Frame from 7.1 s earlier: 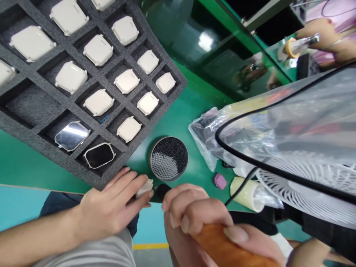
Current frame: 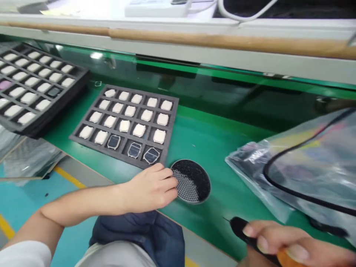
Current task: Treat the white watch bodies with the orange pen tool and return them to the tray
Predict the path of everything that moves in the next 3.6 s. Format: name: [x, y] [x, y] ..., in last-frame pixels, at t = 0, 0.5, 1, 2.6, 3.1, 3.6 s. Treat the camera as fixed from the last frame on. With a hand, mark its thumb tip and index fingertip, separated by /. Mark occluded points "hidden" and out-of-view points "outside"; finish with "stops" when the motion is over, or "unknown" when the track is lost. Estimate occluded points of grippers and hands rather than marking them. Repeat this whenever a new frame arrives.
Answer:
orange pen-shaped electric screwdriver: hidden hidden [315, 251] [192, 199] [190, 198] [188, 197]
white watch body: [101, 137] [106, 136] [157, 197] [166, 197] stops
left hand: [174, 191]/[169, 193] [107, 134]/[103, 128] [141, 199]/[157, 193] [162, 204]/[174, 203] [162, 204]/[173, 203] [165, 206]/[172, 203]

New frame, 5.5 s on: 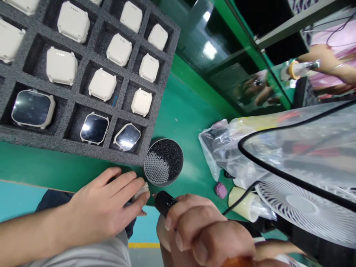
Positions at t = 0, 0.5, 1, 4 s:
orange pen-shaped electric screwdriver: [214, 248] [208, 244] hidden outside
left hand: [142, 208]/[147, 194] [141, 205]/[147, 193] [141, 202]/[146, 193] [137, 199]/[145, 193]
right hand: [234, 257]/[205, 264] [201, 257]/[186, 239] unknown

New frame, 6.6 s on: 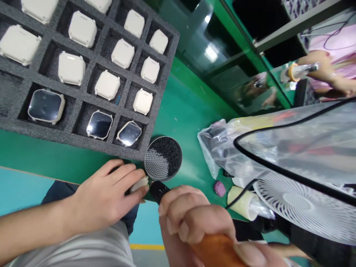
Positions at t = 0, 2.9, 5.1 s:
orange pen-shaped electric screwdriver: [214, 248] outside [221, 252]
white watch body: [140, 184] [5, 90] [5, 90]

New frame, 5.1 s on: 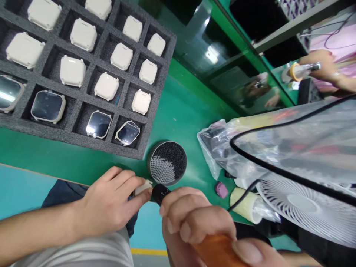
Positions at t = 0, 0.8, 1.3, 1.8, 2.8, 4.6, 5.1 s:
orange pen-shaped electric screwdriver: [217, 248] [263, 245] [262, 246] [263, 248] [227, 243] [227, 254] [215, 240]

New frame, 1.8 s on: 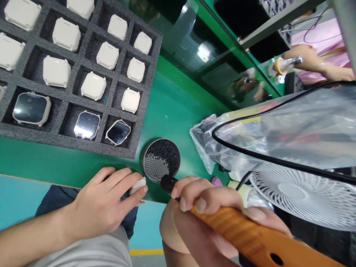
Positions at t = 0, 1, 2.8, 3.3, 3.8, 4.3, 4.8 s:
orange pen-shaped electric screwdriver: [245, 234] [215, 233] [214, 244] [204, 231] [192, 228] [262, 241] [246, 232]
left hand: [137, 197]/[146, 188] [139, 197]/[146, 188] [137, 196]/[143, 188] [136, 195]/[144, 187] [134, 196]/[144, 187] [131, 201]/[146, 189] [132, 196]/[144, 187]
right hand: outside/[223, 195] [239, 235]/[237, 240] outside/[257, 266] [230, 247]/[192, 232] [207, 223]/[171, 225] unknown

